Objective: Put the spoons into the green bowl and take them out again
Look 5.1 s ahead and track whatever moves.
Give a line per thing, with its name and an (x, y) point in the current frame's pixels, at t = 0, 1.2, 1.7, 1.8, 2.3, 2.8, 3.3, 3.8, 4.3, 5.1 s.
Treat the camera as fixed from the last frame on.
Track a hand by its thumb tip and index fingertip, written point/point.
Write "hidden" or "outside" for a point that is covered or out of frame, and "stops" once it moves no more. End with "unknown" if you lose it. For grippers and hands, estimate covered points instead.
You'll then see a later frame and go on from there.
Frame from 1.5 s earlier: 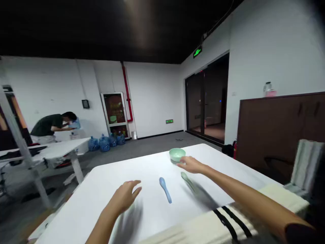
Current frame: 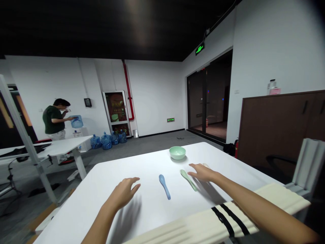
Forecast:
beige spoon: (206, 166) (204, 164) (179, 151) (178, 153) (178, 153) (179, 155) (179, 155) (179, 155) (175, 158) (164, 166)
right hand: (189, 172)/(190, 164) (206, 166)/(208, 165) (179, 152)/(184, 150) (177, 152)/(183, 150) (177, 150)/(183, 151) (187, 161)/(189, 156) (189, 165)/(190, 159) (182, 154)/(186, 153) (177, 154)/(181, 152) (168, 171)/(172, 175)

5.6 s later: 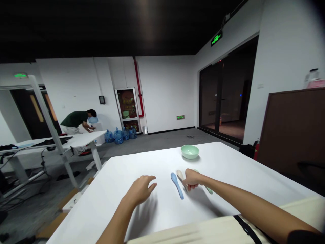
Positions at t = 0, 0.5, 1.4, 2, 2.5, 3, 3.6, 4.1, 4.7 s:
beige spoon: (182, 180) (183, 180) (189, 183) stops
blue spoon: (177, 185) (177, 185) (177, 184) (189, 159) (212, 166) (220, 172) (221, 173) (221, 174) hidden
right hand: (186, 185)/(189, 187) (186, 187)/(190, 190) (178, 188)/(181, 181) (187, 160)/(194, 165) (213, 169)/(219, 171) (223, 176)/(229, 179) (224, 179)/(230, 180) (224, 179)/(231, 179) (198, 162)/(201, 154)

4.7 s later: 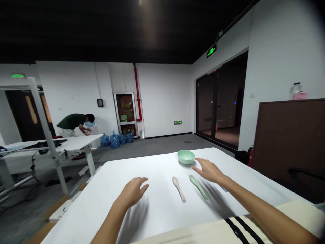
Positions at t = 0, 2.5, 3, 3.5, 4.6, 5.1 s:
beige spoon: (179, 188) (179, 188) (179, 188) (179, 188) hidden (183, 152)

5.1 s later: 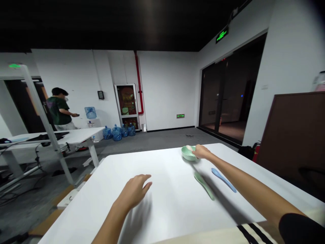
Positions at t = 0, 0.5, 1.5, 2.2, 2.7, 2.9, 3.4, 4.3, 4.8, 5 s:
beige spoon: (192, 150) (202, 182) (219, 201) (235, 225) stops
green spoon: (204, 185) (204, 185) (204, 185) (204, 185) (191, 180) (186, 178) (169, 188) (169, 190) stops
right hand: (194, 153)/(198, 155) (200, 183)/(203, 186) (201, 194)/(207, 193) (201, 182)/(206, 182) unknown

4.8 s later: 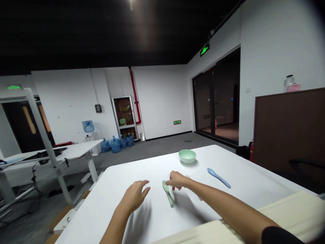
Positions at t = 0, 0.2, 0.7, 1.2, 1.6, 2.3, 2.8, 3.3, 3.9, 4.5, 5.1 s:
beige spoon: (189, 178) (189, 178) (189, 178) (189, 178) (189, 178) (189, 178) (189, 178) (189, 178) (189, 178) (189, 178) (199, 185)
right hand: (167, 185)/(173, 186) (169, 174)/(175, 177) (194, 165)/(195, 159) (200, 169)/(200, 160) (201, 167)/(202, 160) (202, 166)/(203, 161) (201, 166)/(203, 161) (201, 167)/(202, 162) (200, 168)/(201, 163) (192, 180)/(202, 181) (197, 190)/(202, 190)

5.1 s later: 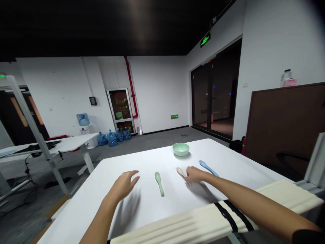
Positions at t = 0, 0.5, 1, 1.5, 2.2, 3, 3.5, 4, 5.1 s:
beige spoon: (184, 176) (181, 149) (182, 150) (183, 151) (183, 151) (183, 151) (180, 150) hidden (210, 162)
right hand: (186, 180)/(192, 180) (181, 149)/(187, 149) (183, 149)/(187, 148) (184, 147)/(190, 149) (190, 165)/(193, 155) (186, 153)/(191, 151) (180, 149)/(185, 148) unknown

